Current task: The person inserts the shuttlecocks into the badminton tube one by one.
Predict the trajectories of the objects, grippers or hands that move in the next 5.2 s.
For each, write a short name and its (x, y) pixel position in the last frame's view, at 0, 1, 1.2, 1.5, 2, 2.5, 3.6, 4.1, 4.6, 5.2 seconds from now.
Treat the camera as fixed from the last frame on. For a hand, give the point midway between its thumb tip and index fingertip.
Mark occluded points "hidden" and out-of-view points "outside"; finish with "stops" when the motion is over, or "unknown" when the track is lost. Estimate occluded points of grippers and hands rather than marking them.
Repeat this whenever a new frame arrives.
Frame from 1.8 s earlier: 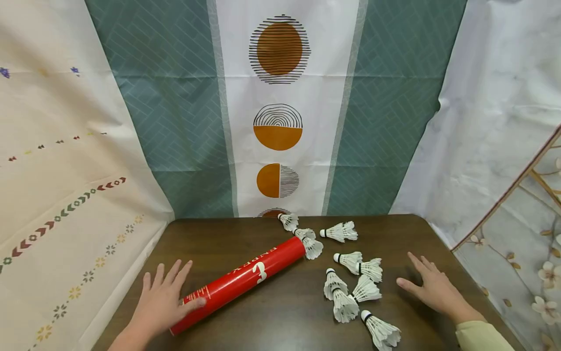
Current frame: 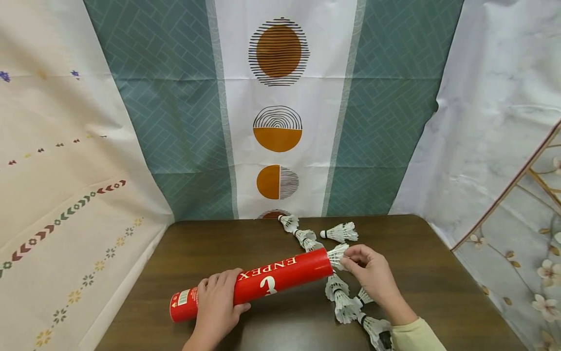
red badminton tube: (252, 284) (252, 284) (252, 285) (251, 286) (243, 289) (243, 291) (244, 292) (244, 292) stops
white feather shuttlecock: (376, 330) (376, 330) (376, 330) (376, 330) (376, 330) (376, 330) (376, 330) (376, 330) (376, 330) (377, 281)
white feather shuttlecock: (364, 296) (364, 296) (364, 296) (364, 296) (364, 296) (367, 290) (364, 287) (356, 273) stops
right hand: (341, 259) (323, 260) (323, 261) (328, 260) (351, 267) (364, 292) (356, 302) (344, 303) (350, 302) (358, 291)

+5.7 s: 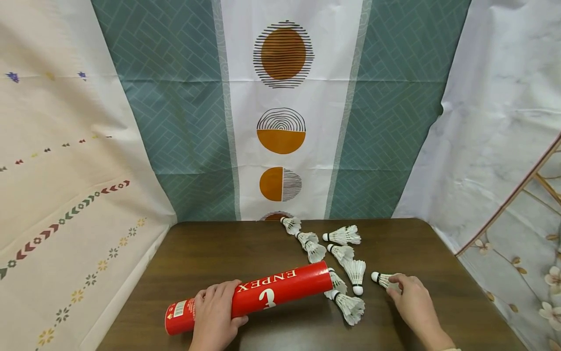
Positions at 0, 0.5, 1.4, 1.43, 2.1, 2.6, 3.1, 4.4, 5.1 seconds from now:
white feather shuttlecock: (385, 281) (391, 280) (333, 268) (331, 267) hidden hidden hidden hidden hidden
white feather shuttlecock: (350, 308) (350, 308) (350, 308) (350, 308) (350, 308) (350, 308) (349, 299) (356, 281) (351, 264)
right hand: (386, 287) (393, 279) (332, 267) (330, 266) (323, 263) (353, 299) (350, 293) (359, 273) (363, 260)

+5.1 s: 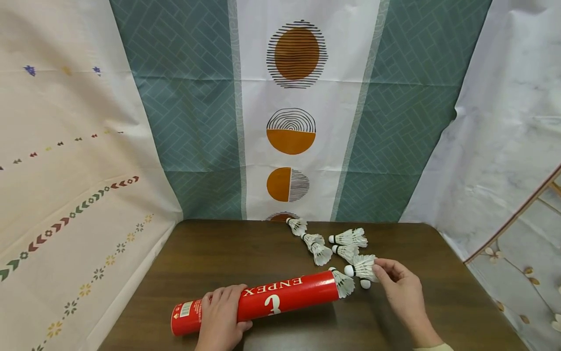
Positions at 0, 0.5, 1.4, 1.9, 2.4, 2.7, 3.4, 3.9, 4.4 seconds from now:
red badminton tube: (255, 302) (255, 301) (255, 298) (255, 297) (254, 300) (246, 304) (240, 300) stops
white feather shuttlecock: (363, 268) (347, 263) (341, 275) hidden hidden hidden hidden hidden hidden
white feather shuttlecock: (366, 281) (366, 281) (366, 281) (366, 281) (366, 281) (366, 281) (366, 281) (371, 268) (369, 274)
right hand: (371, 264) (355, 257) (341, 269) (327, 276) (327, 273) (327, 277) (365, 281) (362, 264) (367, 276)

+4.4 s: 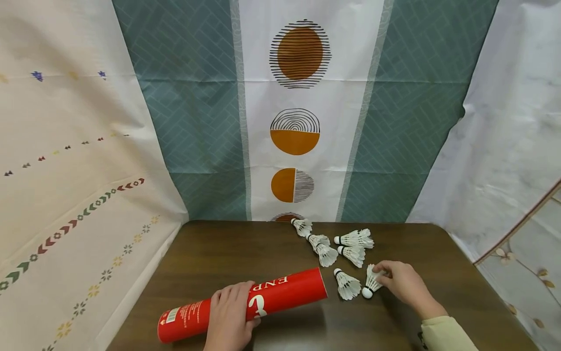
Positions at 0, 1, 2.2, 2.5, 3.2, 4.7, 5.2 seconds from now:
white feather shuttlecock: (373, 280) (350, 271) (339, 272) (338, 272) hidden hidden hidden
white feather shuttlecock: (346, 284) (346, 284) (346, 284) (346, 284) (346, 284) (345, 263) (349, 268)
right hand: (373, 277) (358, 273) (348, 271) (346, 271) (310, 272) (344, 262) (354, 262)

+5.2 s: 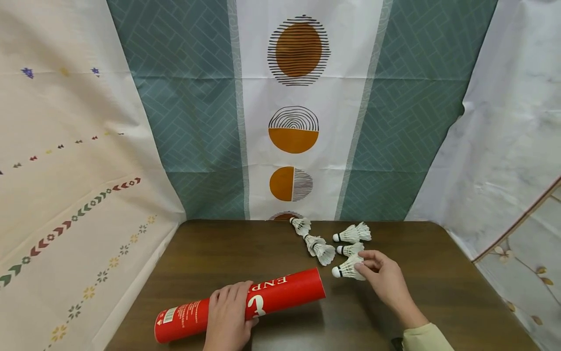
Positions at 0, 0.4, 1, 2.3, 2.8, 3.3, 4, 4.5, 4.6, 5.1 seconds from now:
white feather shuttlecock: (350, 268) (335, 281) (327, 285) hidden hidden hidden hidden hidden hidden hidden
right hand: (353, 262) (338, 274) (323, 283) (314, 282) (316, 284) (336, 278) (348, 277) (350, 275) (350, 274) (344, 274)

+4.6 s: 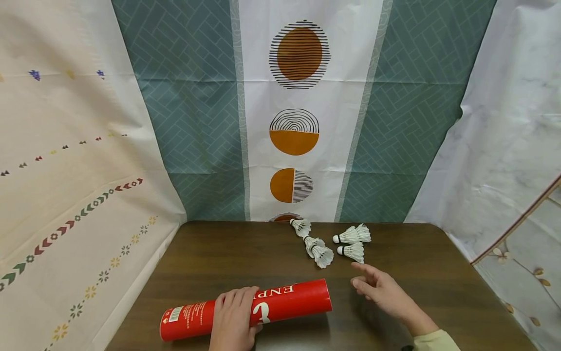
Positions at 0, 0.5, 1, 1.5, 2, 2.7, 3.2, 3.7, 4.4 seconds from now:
white feather shuttlecock: (323, 256) (323, 256) (323, 256) (321, 252) (324, 251) (340, 289) (332, 286) hidden hidden
right hand: (350, 275) (344, 275) (327, 262) (314, 249) (320, 251) (344, 291) (329, 298) (321, 296) (369, 261)

